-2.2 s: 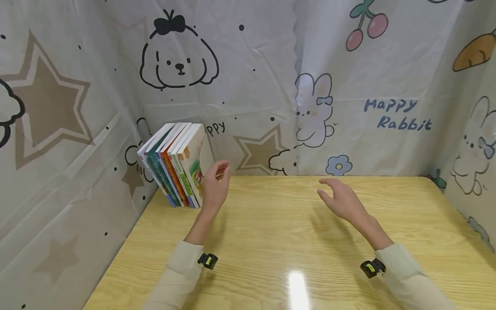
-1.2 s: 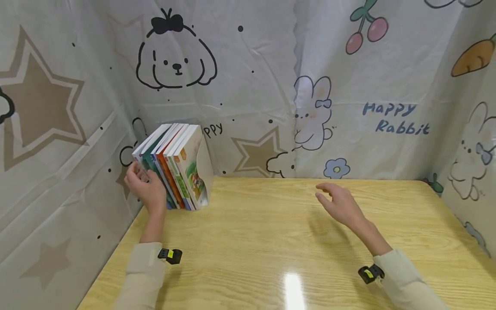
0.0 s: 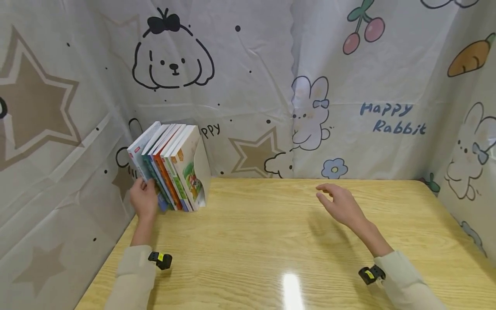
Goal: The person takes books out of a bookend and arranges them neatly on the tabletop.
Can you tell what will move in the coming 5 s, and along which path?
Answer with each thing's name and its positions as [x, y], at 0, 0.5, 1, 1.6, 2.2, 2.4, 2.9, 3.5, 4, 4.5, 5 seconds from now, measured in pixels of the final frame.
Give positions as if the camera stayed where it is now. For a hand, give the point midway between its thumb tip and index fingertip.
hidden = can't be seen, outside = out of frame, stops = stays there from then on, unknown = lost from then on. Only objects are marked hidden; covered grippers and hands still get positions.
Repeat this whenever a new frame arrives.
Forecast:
light blue book with a bird on the cover: [146, 158] [137, 153] [126, 149] [103, 131] [136, 125] [159, 132] [204, 146] [244, 163] [271, 175] [279, 182] [288, 193]
left hand: [150, 178] [137, 170] [119, 165] [92, 155] [115, 155] [133, 155] [174, 165] [214, 181] [238, 182] [246, 182] [241, 182]
right hand: [308, 190] [309, 188] [308, 188] [310, 189] [310, 187] [310, 185] [304, 183] [297, 179] [293, 177] [299, 184] [307, 195]

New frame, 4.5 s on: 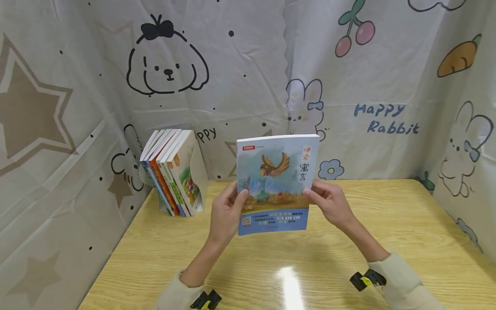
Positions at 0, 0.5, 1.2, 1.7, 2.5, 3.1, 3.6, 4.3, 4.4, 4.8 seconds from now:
light blue book with a bird on the cover: [275, 184] [285, 195] [301, 209] [308, 217] [308, 220] stops
left hand: [243, 185] [238, 185] [221, 189] [207, 186] [153, 176] [148, 177] [157, 180] [154, 191] [152, 193] [145, 194]
right hand: [295, 186] [304, 197] [314, 203] [320, 210] [322, 218] [324, 221] stops

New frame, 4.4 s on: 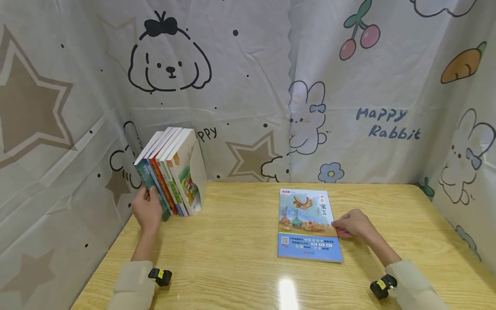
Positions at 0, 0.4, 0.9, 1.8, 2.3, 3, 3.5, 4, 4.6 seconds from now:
green book with a round picture: [149, 172] [145, 174] [140, 171] [106, 158] [113, 158] [203, 178] [236, 189] [262, 196] [269, 199]
left hand: [151, 191] [144, 192] [132, 183] [86, 175] [86, 174] [170, 188] [199, 195] [226, 194] [235, 190]
right hand: [325, 223] [326, 223] [321, 209] [317, 206] [311, 207] [299, 193] [285, 191] [275, 198] [288, 206]

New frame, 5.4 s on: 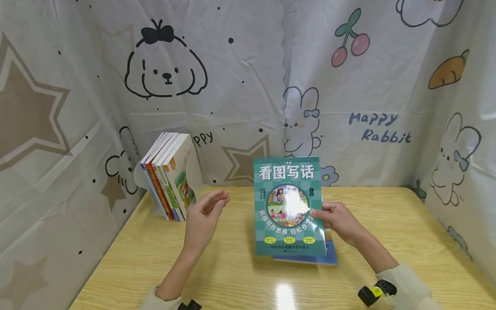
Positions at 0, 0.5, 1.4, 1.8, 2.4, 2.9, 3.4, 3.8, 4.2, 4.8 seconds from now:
green book with a round picture: [289, 207] [301, 213] [307, 223] [306, 225] stops
left hand: [221, 195] [212, 194] [211, 194] [207, 195] [207, 196] [205, 196] [192, 196] [167, 188] [147, 183] [156, 187]
right hand: [301, 209] [312, 212] [315, 221] [313, 222] [313, 225] [318, 229] [319, 232] [323, 227] [325, 217] [319, 209]

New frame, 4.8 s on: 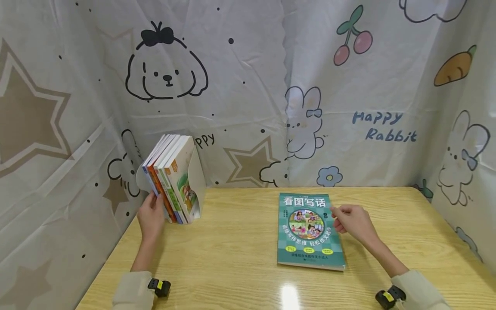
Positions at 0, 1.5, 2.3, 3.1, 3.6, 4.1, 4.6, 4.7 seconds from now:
pale blue book with a sun and costumed figures: [150, 177] [141, 177] [114, 174] [130, 170] [182, 180] [231, 188] [263, 200] [265, 200]
left hand: [158, 190] [134, 194] [96, 194] [102, 189] [152, 193] [197, 194] [225, 200] [228, 201]
right hand: [323, 211] [320, 207] [316, 209] [314, 208] [307, 204] [294, 200] [285, 196] [285, 197]

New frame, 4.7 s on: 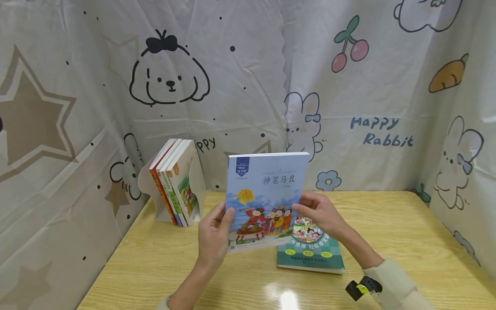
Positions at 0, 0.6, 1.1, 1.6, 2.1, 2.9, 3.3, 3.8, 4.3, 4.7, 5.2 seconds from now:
pale blue book with a sun and costumed figures: [264, 201] [269, 206] [289, 207] [303, 219] [310, 227] [310, 229] [309, 233] stops
left hand: [228, 202] [234, 203] [212, 202] [206, 201] [201, 202] [195, 202] [188, 201] [168, 192] [161, 185] [165, 189] [165, 194]
right hand: [284, 199] [291, 201] [307, 203] [317, 211] [323, 217] [321, 219] [321, 226] [324, 231] [325, 231] [326, 223] [327, 214]

